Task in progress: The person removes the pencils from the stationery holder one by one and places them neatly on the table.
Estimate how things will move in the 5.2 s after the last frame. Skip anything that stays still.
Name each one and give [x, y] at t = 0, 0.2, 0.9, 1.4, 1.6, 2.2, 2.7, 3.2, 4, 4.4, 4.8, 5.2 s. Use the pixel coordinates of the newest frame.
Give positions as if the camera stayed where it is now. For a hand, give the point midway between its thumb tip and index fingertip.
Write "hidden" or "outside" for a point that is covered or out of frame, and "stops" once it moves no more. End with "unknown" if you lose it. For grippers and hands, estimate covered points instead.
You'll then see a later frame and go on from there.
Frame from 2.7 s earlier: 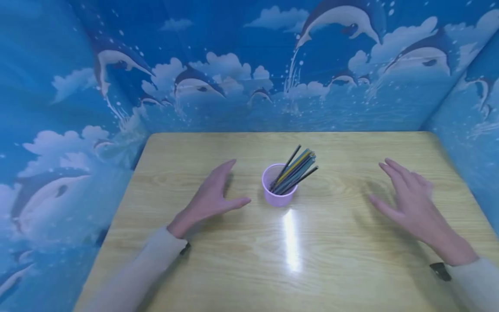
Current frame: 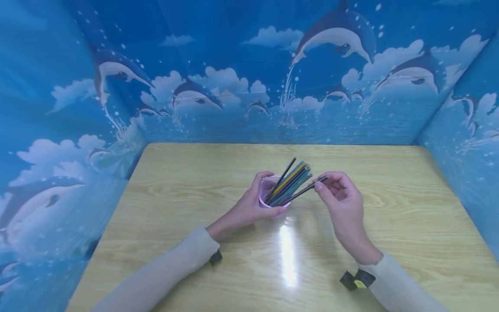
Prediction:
black striped pencil: [302, 192] [311, 189] [340, 183] [340, 194] [339, 197] [336, 210] stops
right hand: [318, 182] [329, 177] [358, 155] [343, 161] [338, 165] [328, 180] [328, 184] [329, 182] [325, 172] [311, 178] [307, 179] [316, 174]

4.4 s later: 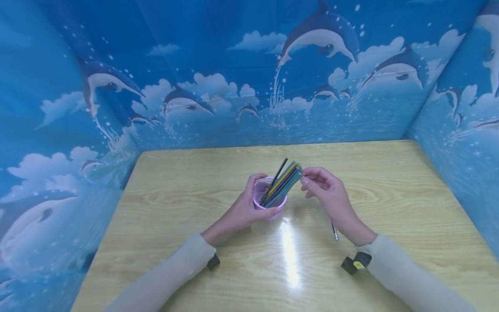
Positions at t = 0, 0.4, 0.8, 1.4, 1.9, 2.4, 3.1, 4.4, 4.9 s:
teal pencil: [285, 189] [285, 189] [291, 184] [314, 170] [337, 169] [347, 183] [348, 198] [346, 207] [346, 207]
right hand: [302, 177] [299, 178] [306, 173] [340, 151] [361, 142] [354, 147] [344, 166] [335, 178] [338, 173]

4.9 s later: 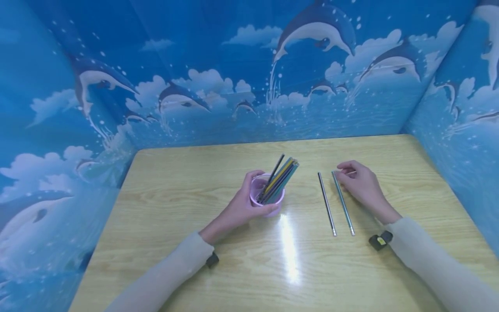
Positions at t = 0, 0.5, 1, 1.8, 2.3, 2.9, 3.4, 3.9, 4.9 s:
teal pencil: hidden hidden [283, 183] [285, 183] [295, 179] [316, 164] [332, 171] [345, 176] [361, 192]
right hand: [336, 169] [324, 170] [300, 178] [291, 178] [306, 169] [334, 150] [349, 144] [359, 146] [358, 163]

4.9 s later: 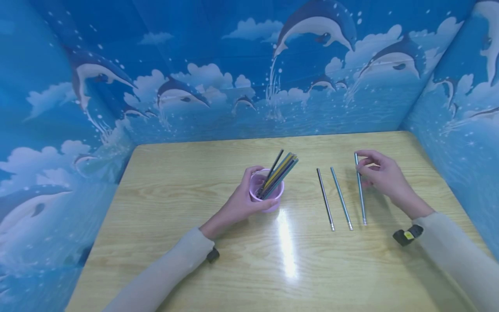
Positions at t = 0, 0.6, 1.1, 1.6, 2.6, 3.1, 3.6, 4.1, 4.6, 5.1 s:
teal pencil: [360, 188] [356, 197] [353, 196] stops
teal pencil: hidden hidden hidden hidden [283, 178] [283, 178] [282, 179] [290, 175] [303, 168] [322, 164]
right hand: [357, 159] [346, 170] [343, 171] [347, 168] [328, 163] [301, 169] [291, 170] [303, 164] [321, 153] [342, 140]

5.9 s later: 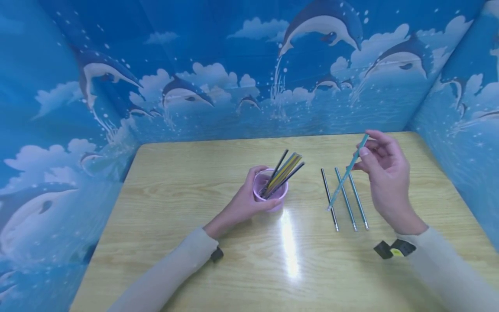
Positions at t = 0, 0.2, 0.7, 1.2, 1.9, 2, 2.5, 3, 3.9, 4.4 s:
teal pencil: [348, 172] [352, 175] [361, 181] [371, 188] [369, 196] stops
right hand: [364, 141] [365, 142] [365, 147] [365, 156] [358, 170] [357, 170] [358, 170] [366, 161] [334, 160] [309, 165]

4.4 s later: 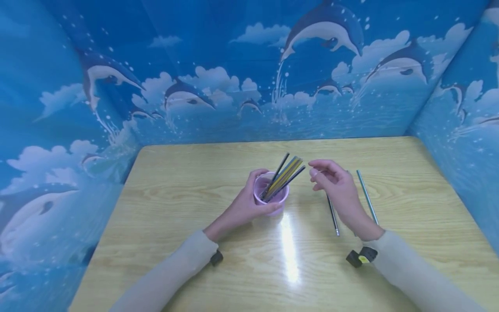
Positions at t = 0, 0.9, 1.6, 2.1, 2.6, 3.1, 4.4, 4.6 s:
dark blue striped pencil: [286, 184] [293, 179] [320, 169] [338, 173] [354, 179] [370, 193] [382, 201] [379, 200]
right hand: [310, 168] [309, 168] [342, 151] [359, 146] [368, 146] [369, 159] [368, 171] [368, 172]

